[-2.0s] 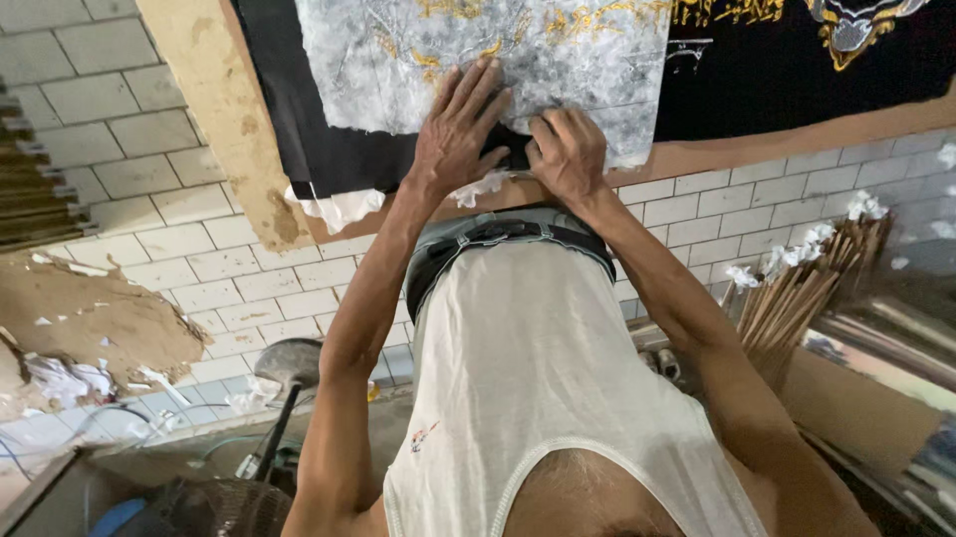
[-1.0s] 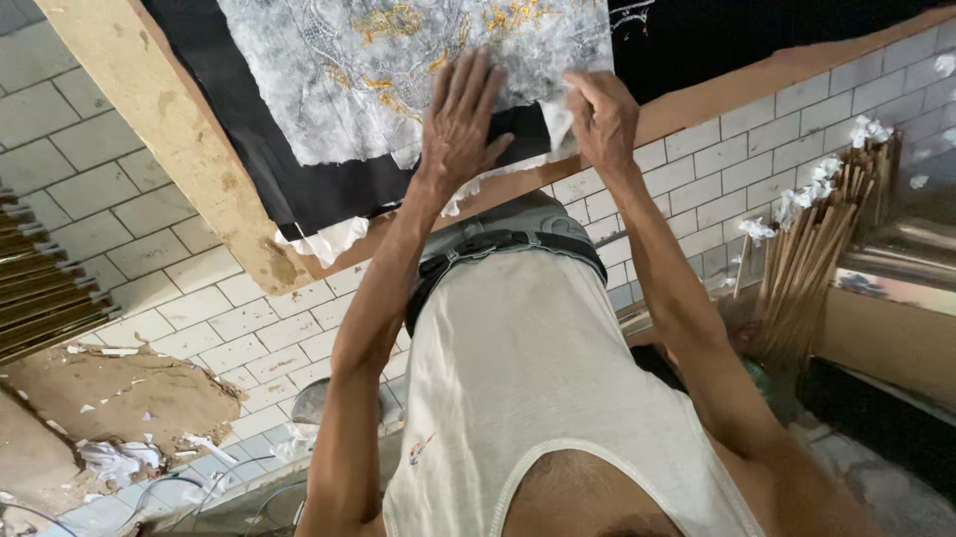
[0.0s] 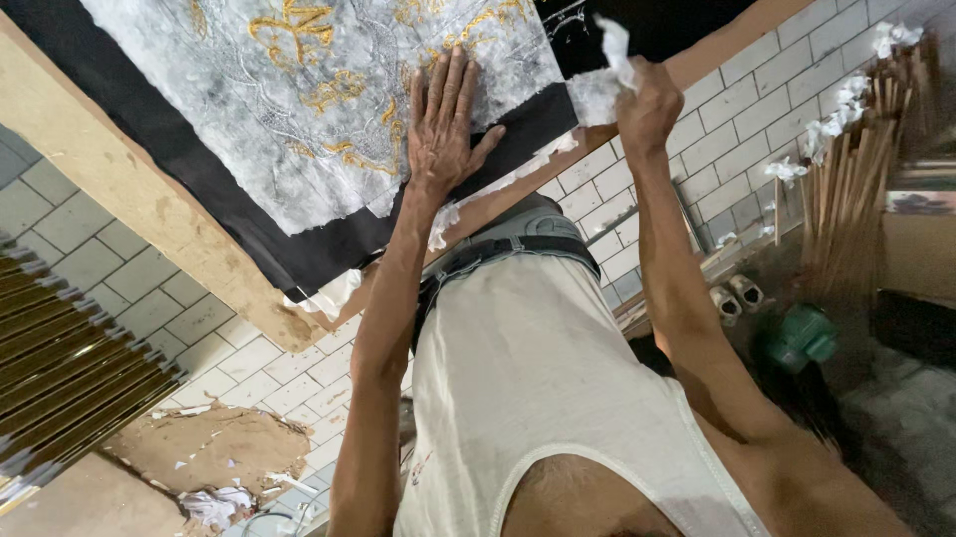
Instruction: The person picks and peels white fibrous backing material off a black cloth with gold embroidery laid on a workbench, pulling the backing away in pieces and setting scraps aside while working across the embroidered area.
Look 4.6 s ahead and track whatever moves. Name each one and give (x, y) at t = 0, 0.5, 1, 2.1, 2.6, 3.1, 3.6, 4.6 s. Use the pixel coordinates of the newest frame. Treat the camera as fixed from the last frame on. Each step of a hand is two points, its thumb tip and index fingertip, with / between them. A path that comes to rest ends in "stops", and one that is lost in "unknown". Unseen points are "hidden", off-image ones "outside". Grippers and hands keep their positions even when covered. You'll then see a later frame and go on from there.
white fibrous backing strip: (609, 72) (569, 89) (549, 169) hidden hidden hidden hidden hidden
wad of white backing scraps: hidden hidden hidden hidden hidden hidden (291, 186) (273, 86)
left hand: (505, 126)/(471, 61) (555, 151)/(551, 68) (543, 83)/(558, 54) (379, 213)/(353, 189) (363, 189)/(352, 182) (406, 191)/(354, 164) (308, 222)/(287, 207) (365, 195)/(286, 195)
right hand: (620, 75)/(627, 59) (571, 101)/(571, 80) (564, 175)/(557, 169) (399, 190)/(388, 181) (381, 189)/(378, 179) (440, 125)/(437, 123) (343, 181)/(299, 183) (300, 162)/(304, 143)

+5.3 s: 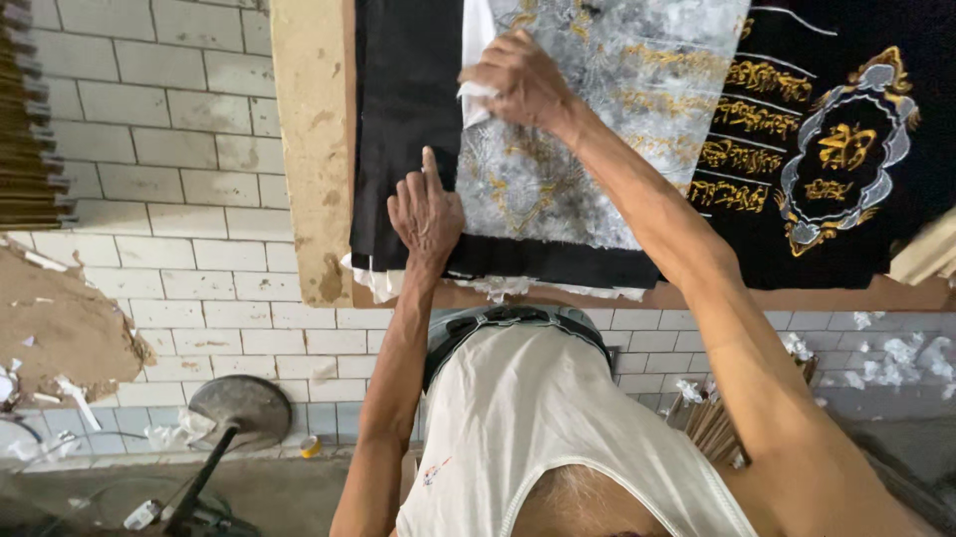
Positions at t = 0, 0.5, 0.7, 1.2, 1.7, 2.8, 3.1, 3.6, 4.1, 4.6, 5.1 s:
wad of white backing scraps: (476, 72) (479, 29) (474, 4) outside outside outside (497, 28) outside outside outside outside
left hand: (439, 191)/(423, 149) (451, 145)/(436, 97) (451, 125)/(439, 77) (445, 37)/outside outside outside outside outside outside outside outside
right hand: (465, 109)/(468, 86) (475, 33)/(487, 24) (484, 40)/outside outside outside outside (481, 30)/outside outside outside outside outside

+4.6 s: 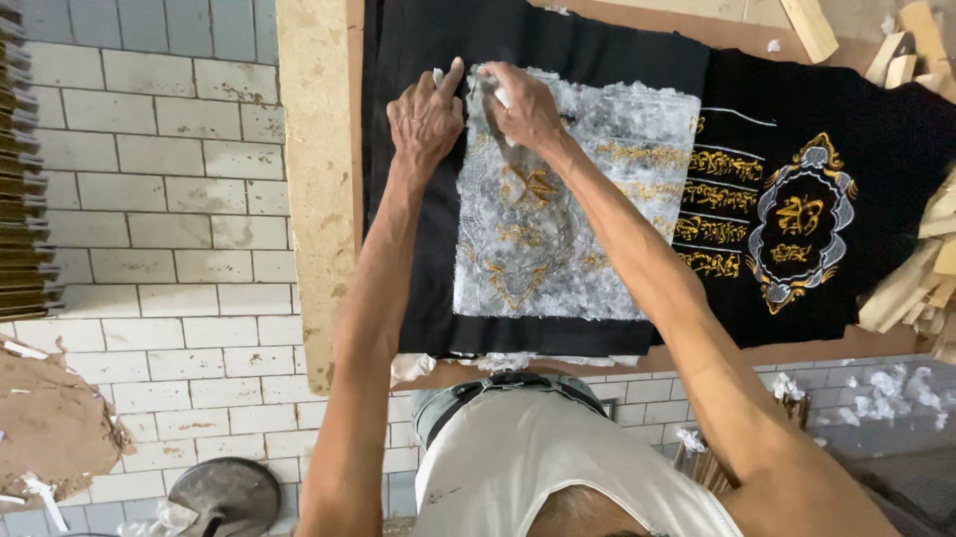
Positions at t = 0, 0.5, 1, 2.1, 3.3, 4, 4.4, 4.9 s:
wad of white backing scraps: (500, 94) (482, 80) (495, 83) (490, 106) (505, 148) (477, 180) (503, 189) hidden
left hand: (454, 87)/(458, 47) (474, 36)/outside (470, 33)/outside (467, 28)/outside unknown
right hand: (477, 92)/(473, 72) (459, 81)/(461, 69) (476, 82)/(466, 62) (473, 96)/(475, 95) (487, 150)/(492, 151) (461, 173)/(467, 176) (506, 152)/(503, 147) (487, 154)/(496, 108)

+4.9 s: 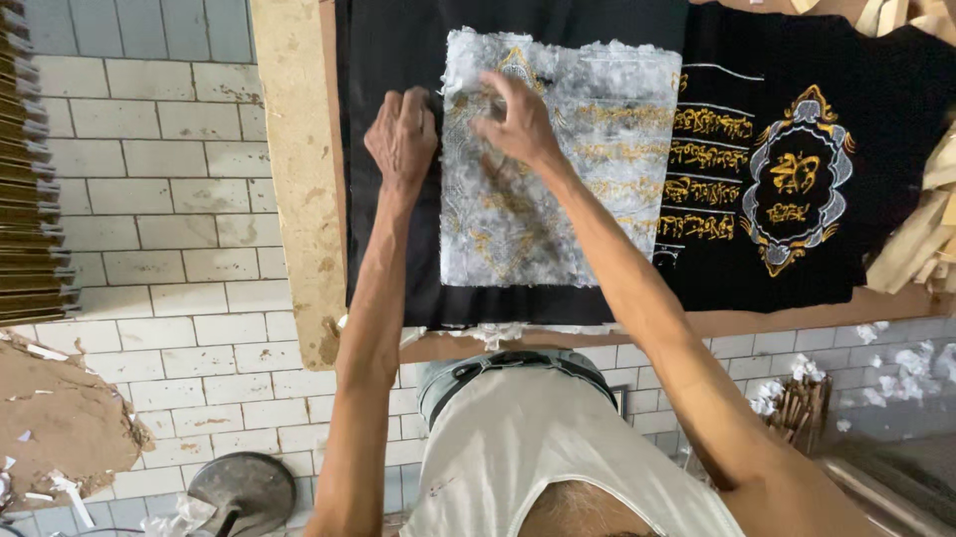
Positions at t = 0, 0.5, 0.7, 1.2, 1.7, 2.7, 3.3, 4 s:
wad of white backing scraps: hidden hidden hidden hidden (480, 84) hidden hidden (536, 33)
left hand: (428, 103)/(427, 93) (435, 40)/(440, 16) (435, 41)/(438, 12) (435, 38)/(437, 7) (444, 30)/(436, 7) (521, 140)/(514, 98) (481, 72)/(484, 36) (497, 67)/(483, 38)
right hand: (467, 121)/(474, 75) (457, 70)/(463, 55) (467, 102)/(480, 92) (475, 92)/(479, 96) (455, 90)/(471, 76) (518, 118)/(511, 114) (491, 57)/(514, 52) (538, 37)/(538, 35)

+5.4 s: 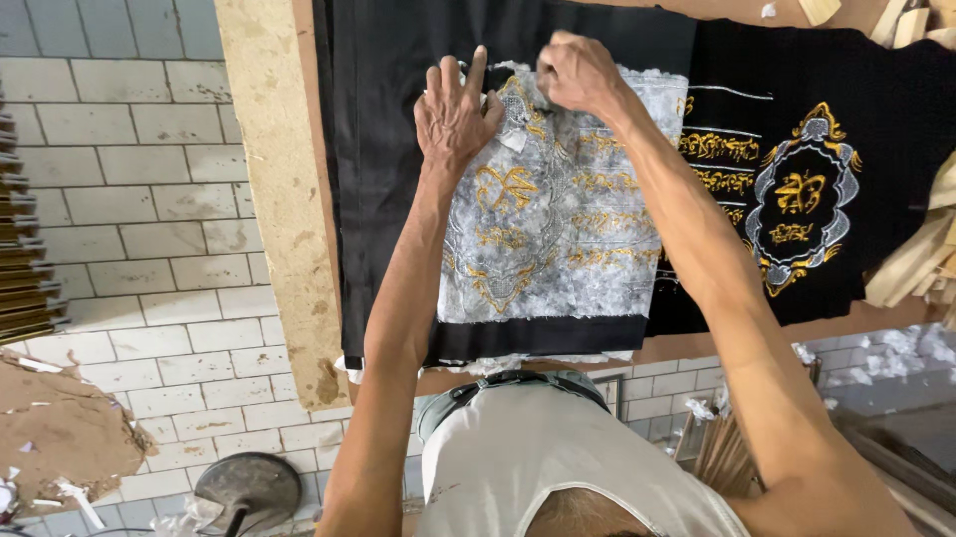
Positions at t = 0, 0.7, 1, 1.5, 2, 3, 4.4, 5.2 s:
wad of white backing scraps: hidden (580, 82) hidden hidden hidden (577, 135) (586, 108) (628, 104)
left hand: (490, 94)/(477, 47) (490, 94)/(477, 47) (489, 95)/(475, 48) (492, 93)/(478, 47) (511, 102)/(477, 49) (512, 106)/(476, 53) (546, 143)/(535, 105) (560, 136)/(554, 103)
right hand: (538, 63)/(536, 68) (567, 75)/(564, 81) (526, 86)/(513, 74) (541, 83)/(553, 96) (526, 68)/(527, 72) (591, 113)/(598, 131) (582, 109)/(606, 115) (602, 128)/(607, 130)

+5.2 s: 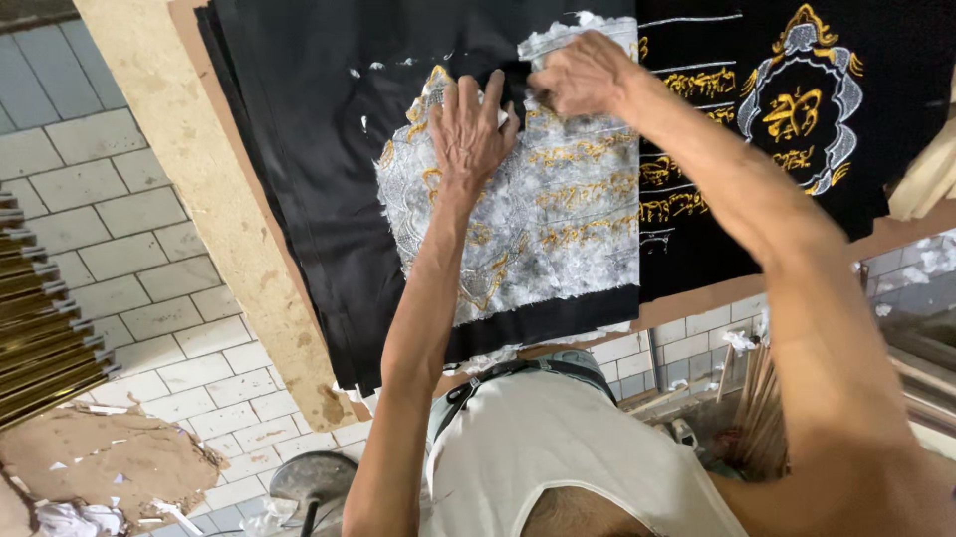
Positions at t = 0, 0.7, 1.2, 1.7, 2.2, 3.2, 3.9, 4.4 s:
wad of white backing scraps: (581, 51) (623, 37) (636, 41) (591, 97) (497, 118) (467, 175) (450, 183) (531, 274)
left hand: (510, 106)/(495, 72) (503, 105)/(490, 67) (502, 108)/(490, 67) (535, 159)/(517, 82) (492, 123)/(483, 103) (473, 176)/(464, 169) (461, 169)/(452, 172) (545, 288)/(540, 271)
right hand: (558, 84)/(564, 85) (602, 34)/(613, 39) (639, 27)/(646, 42) (597, 94)/(593, 82) (534, 98)/(535, 74) (507, 151)/(520, 123) (538, 113)/(541, 110) (559, 259)/(530, 252)

